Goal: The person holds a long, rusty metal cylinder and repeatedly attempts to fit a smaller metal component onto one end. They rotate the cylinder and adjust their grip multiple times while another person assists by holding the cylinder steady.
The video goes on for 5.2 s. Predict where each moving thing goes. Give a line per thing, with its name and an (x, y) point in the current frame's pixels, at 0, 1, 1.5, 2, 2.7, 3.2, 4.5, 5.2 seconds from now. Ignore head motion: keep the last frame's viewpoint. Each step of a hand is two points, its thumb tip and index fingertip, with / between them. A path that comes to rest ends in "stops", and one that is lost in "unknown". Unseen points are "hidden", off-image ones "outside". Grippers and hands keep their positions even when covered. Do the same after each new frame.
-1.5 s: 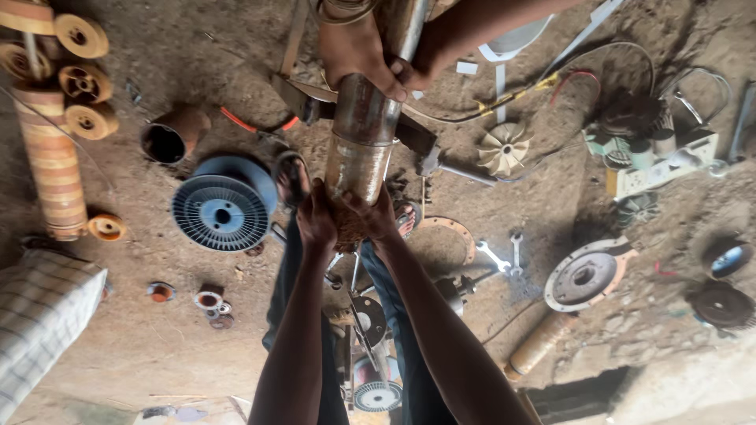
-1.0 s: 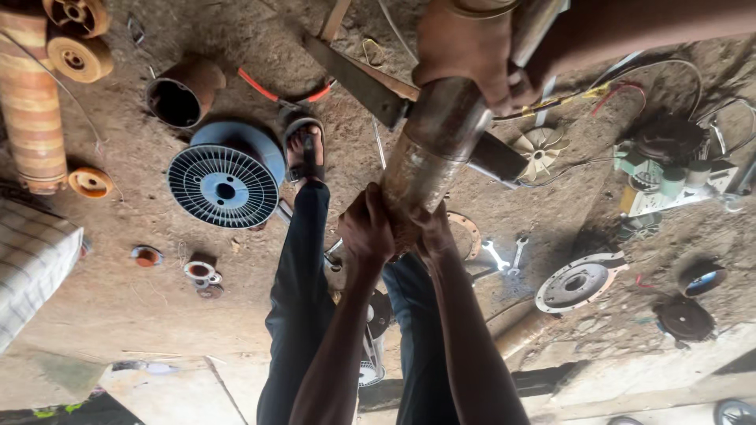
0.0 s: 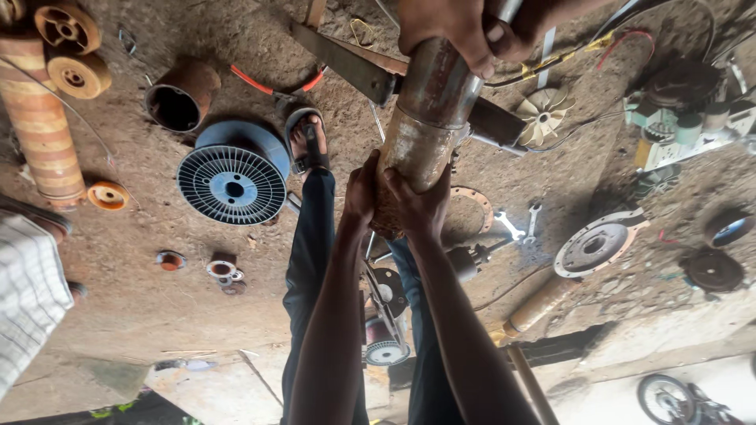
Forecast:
long rusty metal cylinder with green end: (435, 92) (434, 95) (441, 80) (442, 93) (445, 93) (451, 87) (456, 79) (458, 82)
left hand: (369, 152)/(394, 165) (378, 162)/(376, 157) (373, 145)/(386, 137) (402, 150)/(417, 145) (374, 171)/(416, 131) (398, 165)/(420, 131) (404, 135)/(419, 124) (410, 136)/(427, 132)
right hand: (384, 172)/(438, 150) (393, 176)/(425, 140) (377, 156)/(448, 142) (359, 164)/(444, 159) (364, 158)/(446, 150) (371, 158)/(453, 157) stops

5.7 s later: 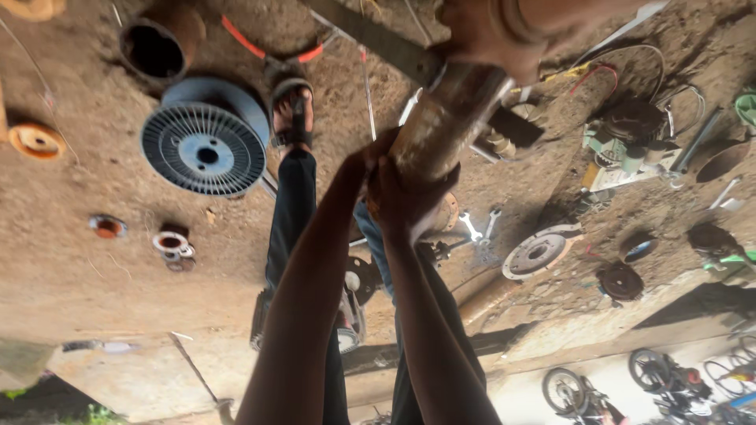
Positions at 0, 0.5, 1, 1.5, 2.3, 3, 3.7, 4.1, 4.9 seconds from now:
long rusty metal cylinder with green end: (463, 94) (475, 100) (482, 84) (485, 72) (454, 74) (506, 41) outside outside outside
left hand: (405, 135)/(421, 129) (418, 124)/(436, 121) (426, 119)/(442, 117) (417, 107)/(437, 111) (392, 106)/(417, 117) (404, 57)/(419, 85) (369, 63)/(352, 66) (367, 51)/(358, 67) (370, 48)/(370, 64)
right hand: (381, 163)/(457, 164) (394, 149)/(468, 151) (390, 136)/(467, 142) (393, 132)/(469, 141) (383, 144)/(454, 137) (465, 107)/(493, 110) (404, 64)/(366, 73) (413, 65)/(384, 58) (428, 69)/(387, 61)

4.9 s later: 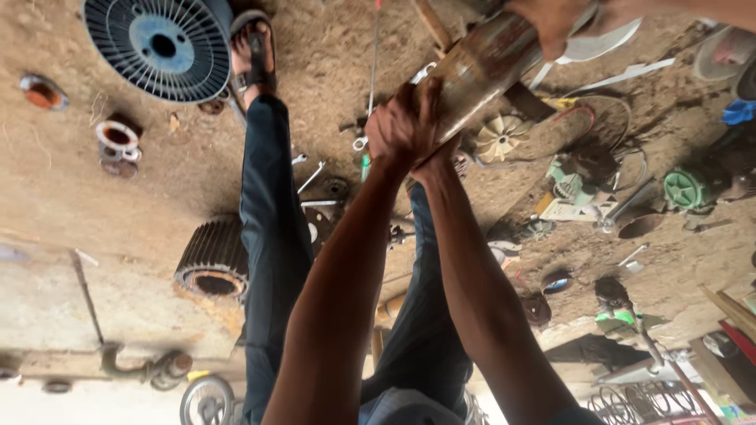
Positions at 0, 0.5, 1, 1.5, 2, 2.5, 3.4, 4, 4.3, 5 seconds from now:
long rusty metal cylinder with green end: (496, 53) (509, 62) (504, 67) (523, 75) (461, 35) (526, 86) (540, 130) (557, 115) (595, 71) (560, 13)
left hand: (434, 80)/(416, 90) (439, 82)/(425, 104) (432, 76)/(420, 100) (442, 102)/(431, 100) (420, 88)/(392, 70) (462, 92)/(450, 103) (474, 129)/(468, 131) (467, 130)/(467, 112) (459, 133)/(455, 119) (509, 105)/(461, 77)
right hand: (457, 111)/(421, 91) (472, 111)/(432, 87) (476, 136)/(433, 103) (470, 132)/(428, 95) (478, 134)/(458, 134) outside outside outside outside outside

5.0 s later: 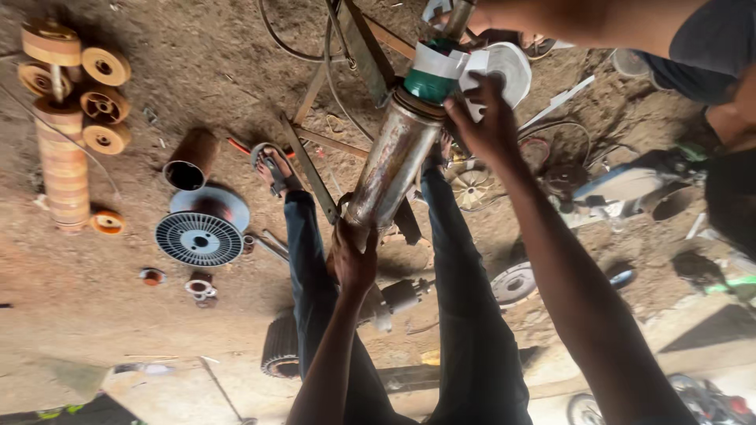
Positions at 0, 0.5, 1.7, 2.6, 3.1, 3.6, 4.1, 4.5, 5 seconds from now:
long rusty metal cylinder with green end: (396, 156) (396, 153) (395, 177) (433, 279) (424, 269) (428, 246) (399, 217) (398, 227) (392, 231)
left hand: (372, 230)/(336, 217) (389, 223)/(343, 201) (327, 242)/(328, 245) (335, 227)/(335, 230) (333, 212)/(326, 218) (339, 178)/(335, 187) (374, 236)/(362, 219) (372, 252)/(360, 231) (360, 242)/(356, 223)
right hand: (451, 98)/(468, 75) (460, 88)/(460, 92) (443, 78)/(439, 62) (586, 354)/(567, 296) (533, 310)/(524, 290) (522, 290)/(509, 274) (444, 270)/(455, 258) (376, 289)/(402, 265) (349, 294)/(371, 268)

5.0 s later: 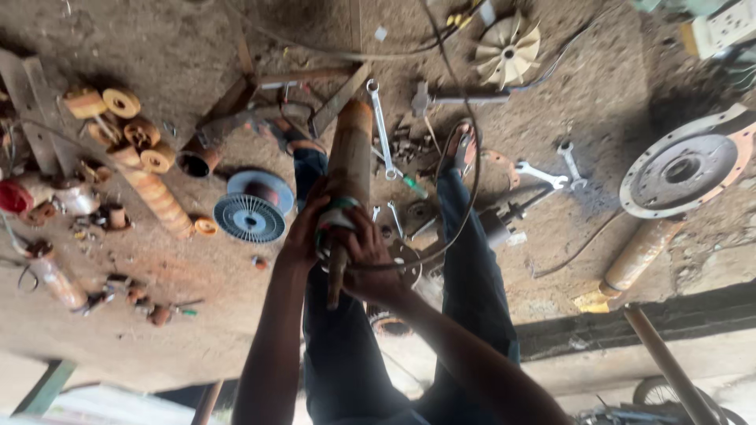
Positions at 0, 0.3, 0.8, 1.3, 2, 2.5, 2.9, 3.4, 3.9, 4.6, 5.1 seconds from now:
long rusty metal cylinder with green end: (348, 171) (345, 167) (333, 183) (261, 220) (362, 216) (374, 235) (430, 198) (424, 189) (438, 180) (382, 187) (344, 192)
left hand: (326, 198)/(330, 175) (340, 196)/(333, 173) (337, 203)/(327, 180) (251, 247)/(264, 240) (352, 241)/(365, 221) (318, 285)/(318, 275) (323, 308)/(328, 299) (314, 312)/(320, 302) (376, 377)/(385, 370) (189, 418)/(192, 405) (251, 358)/(255, 346)
right hand: (323, 266)/(331, 229) (343, 267)/(343, 229) (365, 281)/(366, 252) (398, 245)/(398, 232) (274, 347)/(275, 311) (296, 359)/(282, 338) (402, 356)/(375, 318) (428, 361)/(385, 306) (439, 329)/(406, 281) (178, 277)/(165, 248) (135, 220)/(124, 207)

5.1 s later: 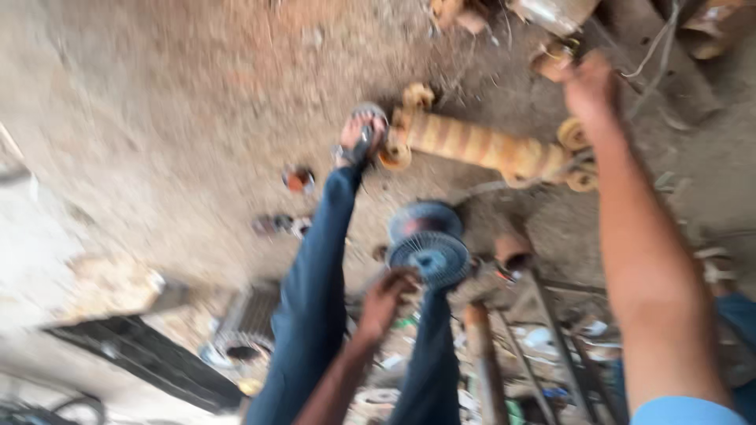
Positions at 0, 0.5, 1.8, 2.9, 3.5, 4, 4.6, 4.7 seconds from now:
short steel sleeve: (555, 12) (512, 28) (482, 293) (529, 302) (489, 266) (509, 237) (509, 226) (495, 221)
left hand: (410, 279)/(417, 273) (435, 272)/(439, 267) (490, 268)/(495, 268) (518, 281)/(505, 272) (507, 244)/(546, 240) (525, 221)/(542, 198) (542, 209)/(535, 207) (564, 191)/(547, 194)
right hand: (560, 71)/(578, 65) (561, 40)/(560, 49) (501, 307)/(498, 304) (558, 337)/(541, 322) (503, 289)/(495, 272) (521, 260)/(521, 248) (495, 250)/(495, 242) (486, 252)/(486, 244)

